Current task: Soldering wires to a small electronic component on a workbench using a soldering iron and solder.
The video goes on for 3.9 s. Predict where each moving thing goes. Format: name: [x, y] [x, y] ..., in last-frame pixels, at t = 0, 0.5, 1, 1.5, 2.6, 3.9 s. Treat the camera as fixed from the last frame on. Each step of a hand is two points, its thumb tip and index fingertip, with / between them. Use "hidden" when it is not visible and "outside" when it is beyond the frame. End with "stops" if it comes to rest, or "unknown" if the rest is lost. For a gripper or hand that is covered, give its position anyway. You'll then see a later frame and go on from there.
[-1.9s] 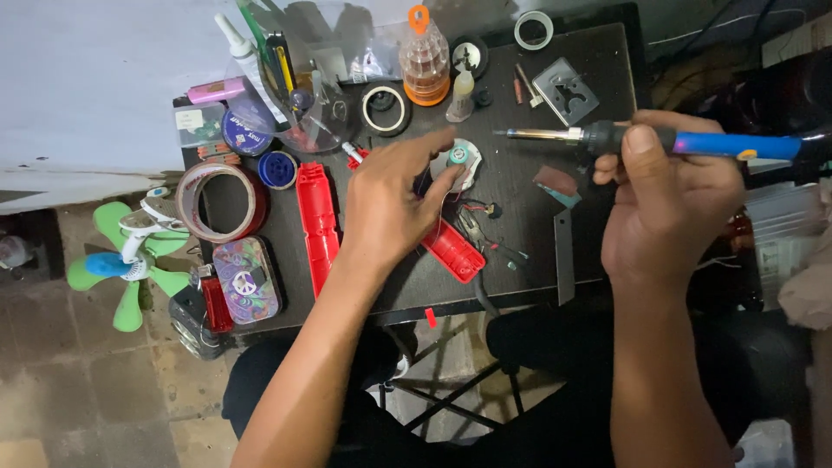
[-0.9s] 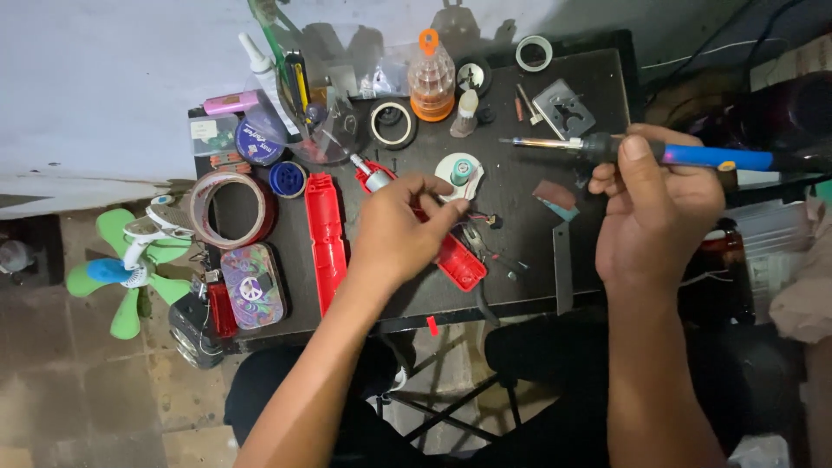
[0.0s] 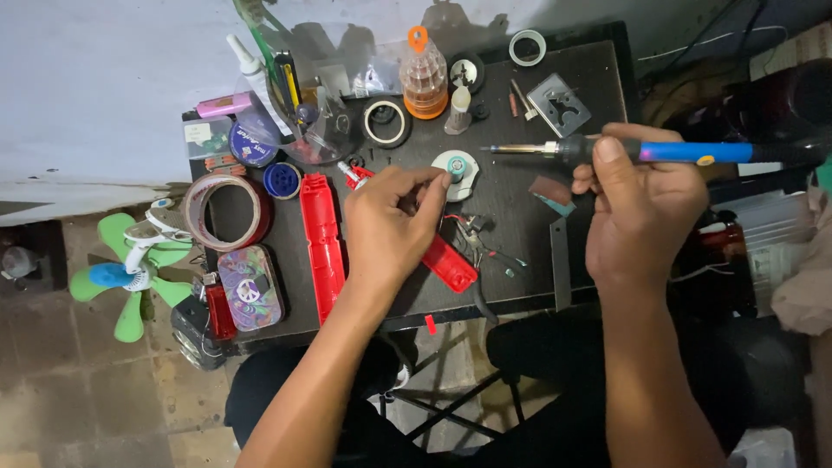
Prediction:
blue-handled soldering iron: [638, 152] [610, 154] [595, 154] stops
right hand: [603, 139]/[605, 132] [574, 145]/[577, 137] [558, 146]/[562, 140] [561, 146]/[561, 142] [561, 153]/[569, 140] [556, 151]/[563, 144]

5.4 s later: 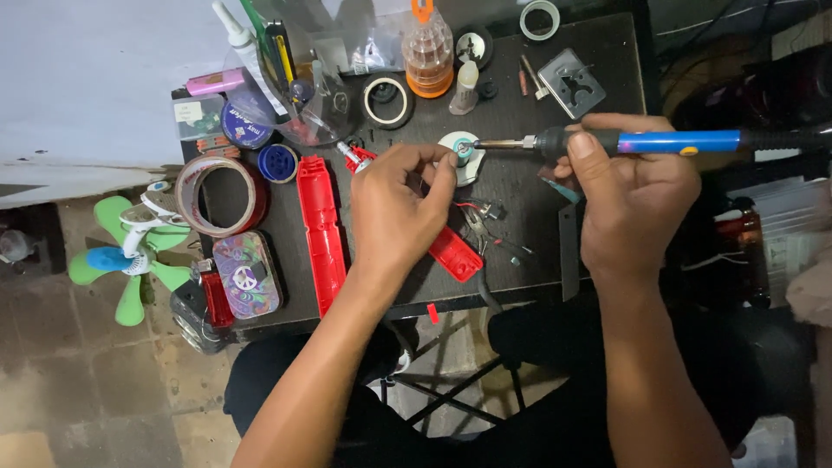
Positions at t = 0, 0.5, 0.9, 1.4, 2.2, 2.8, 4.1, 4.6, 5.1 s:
blue-handled soldering iron: [618, 143] [616, 142] [615, 141] [615, 140] [621, 143] [615, 145] [651, 136] [675, 133] [678, 134]
left hand: [448, 161]/[450, 166] [447, 159]/[453, 164] [447, 159]/[452, 164] [447, 159]/[452, 163] [447, 160]/[454, 162] [449, 159]/[454, 164] [447, 167]/[452, 172] [442, 142]/[446, 123] [461, 142]/[466, 133]
right hand: [576, 134]/[585, 120] [574, 133]/[581, 124] [575, 130]/[578, 126] [573, 130]/[579, 122] [579, 133]/[586, 122] [573, 135]/[583, 123] [611, 124]/[614, 114] [634, 121]/[636, 109] [637, 121]/[639, 110]

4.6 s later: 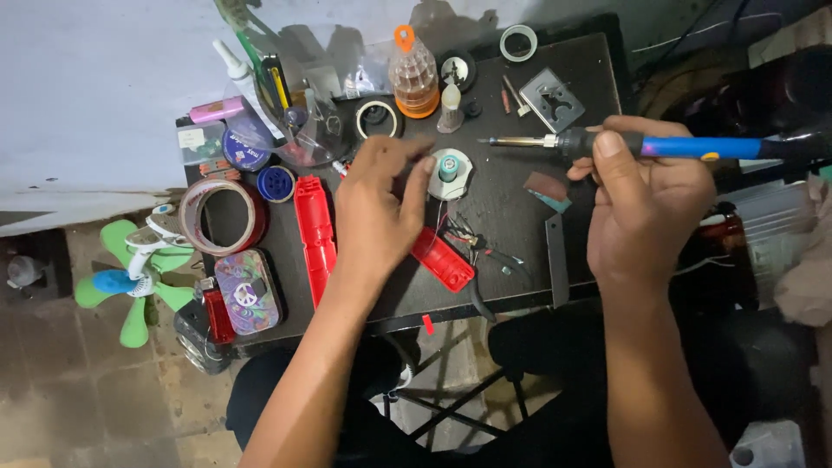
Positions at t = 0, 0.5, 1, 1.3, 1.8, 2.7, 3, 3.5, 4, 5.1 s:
blue-handled soldering iron: [641, 146] [644, 146] [657, 145] [667, 146] [671, 146] [553, 247] [489, 290] [534, 345] [535, 335] [525, 275]
small brown and teal sandpaper piece: [547, 190] [547, 190] [547, 190] [547, 190] [547, 190] [547, 190] [547, 190] [544, 197] hidden [545, 270]
thin white wire: [439, 214] [440, 205] [438, 207] [440, 214] [439, 207] hidden hidden [433, 241] stops
left hand: [427, 160]/[430, 142] [447, 160]/[451, 151] [438, 154]/[443, 149] [427, 148]/[435, 142] [445, 161]/[441, 152] [496, 233]/[537, 199] [429, 278]/[476, 244] [537, 336]/[548, 306] [555, 332]/[527, 288] [535, 239]/[524, 231]
right hand: [602, 136]/[605, 125] [605, 136]/[608, 126] [621, 134]/[622, 123] [630, 134]/[633, 121] [637, 132]/[634, 116] [529, 264]/[526, 216] [624, 400]/[605, 389] [537, 191]/[552, 184] [551, 178]/[556, 167] [561, 267]/[569, 251]

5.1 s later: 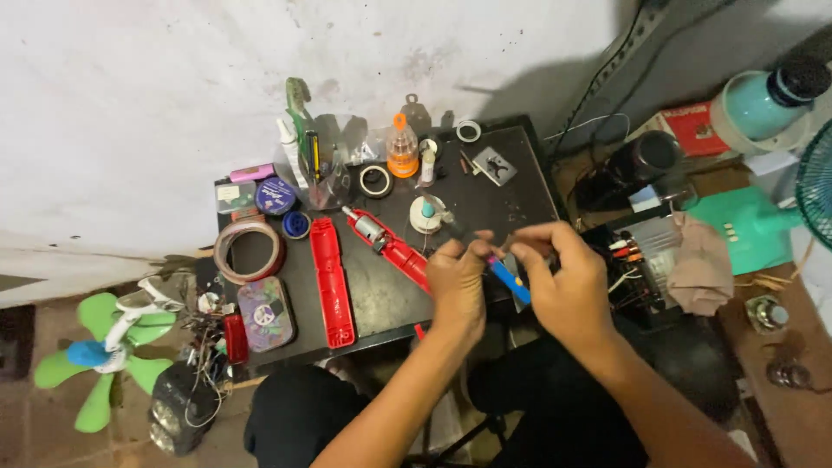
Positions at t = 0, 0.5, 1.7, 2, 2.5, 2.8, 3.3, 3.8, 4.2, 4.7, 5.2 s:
blue-handled soldering iron: [491, 263] [508, 269] [570, 217] [547, 220] [553, 225] [562, 227] [567, 223] [537, 235] [495, 252] [498, 258] [486, 252]
small brown and teal sandpaper piece: [503, 246] [531, 271] hidden hidden hidden hidden hidden hidden [561, 236] [526, 166] [514, 135]
left hand: [495, 233]/[487, 234] [535, 243]/[508, 240] [561, 446]/[502, 252] [494, 353]/[446, 233] [465, 271]/[514, 230] [528, 293]/[523, 187] [546, 314]/[553, 213] [525, 232]/[539, 189] [495, 229]/[515, 232] [494, 239]/[516, 249] [489, 238]/[507, 250]
right hand: [513, 246]/[516, 234] [522, 282]/[524, 271] [578, 241]/[592, 233] [558, 239]/[568, 235] [561, 243]/[574, 238] [572, 248]/[587, 240] [575, 244]/[587, 235] [548, 254]/[563, 244] [578, 235]/[586, 228] [531, 157]/[523, 139] [526, 119]/[524, 111]

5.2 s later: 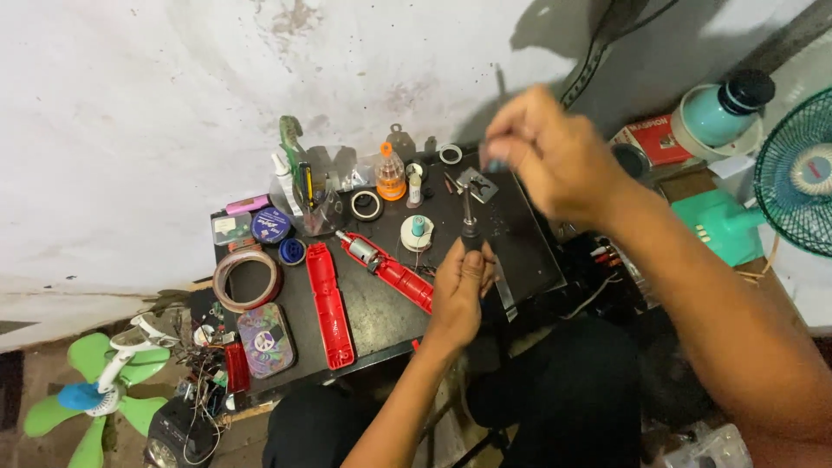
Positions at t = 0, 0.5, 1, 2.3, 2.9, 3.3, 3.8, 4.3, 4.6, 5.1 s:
small brown and teal sandpaper piece: [491, 157] [491, 158] [501, 146] [495, 155] [500, 165] [489, 185] [496, 183] [506, 193] [501, 200] [520, 164]
left hand: [476, 251]/[494, 262] [478, 256]/[496, 267] [476, 256]/[495, 273] [473, 255]/[491, 273] [473, 260]/[491, 279] [472, 257]/[490, 279] [476, 257]/[486, 280] [476, 261]/[487, 284] [476, 260]/[489, 284] [468, 255]/[484, 274]
right hand: [501, 143]/[499, 136] [497, 142]/[494, 146] [510, 129]/[507, 125] [491, 139]/[495, 140] [498, 147]/[502, 150] [488, 171]/[497, 173] [496, 163]/[496, 164] [502, 171]/[501, 174] [499, 184]/[502, 191] [519, 143]/[523, 149]

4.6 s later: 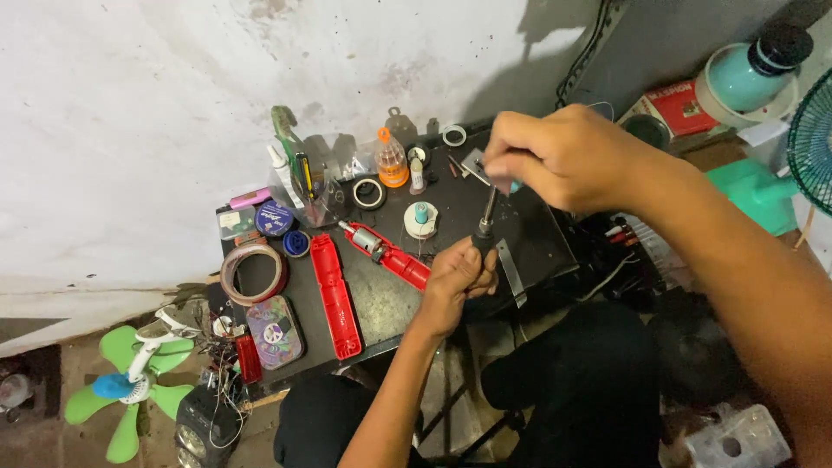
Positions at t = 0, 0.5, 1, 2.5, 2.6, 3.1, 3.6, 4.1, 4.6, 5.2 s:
blue-handled soldering iron: [476, 265] [470, 263] [484, 256] [580, 155] [582, 158] [572, 163] [561, 169] [558, 169] stops
small brown and teal sandpaper piece: [504, 183] [526, 143] [503, 205] stops
thin white wire: [420, 246] [420, 246] [420, 246] [427, 246] [419, 242] [419, 240] [417, 243] [420, 242] [428, 240] [409, 231]
left hand: [477, 249]/[492, 272] [469, 243]/[487, 262] [487, 242]/[510, 244] [421, 249]/[424, 242] [415, 243]/[426, 237] [412, 236]/[416, 232] [404, 227]/[396, 213] [415, 238]/[403, 224] [425, 240]/[421, 239] [404, 217]/[402, 212]
right hand: [499, 166]/[503, 174] [523, 120]/[528, 126] [512, 195]/[506, 183] [620, 150]/[588, 145] [619, 153]/[587, 149] [608, 157]/[578, 152] [590, 160]/[566, 157] [589, 161]/[562, 157] [579, 160]/[560, 157] [556, 162]/[546, 156]

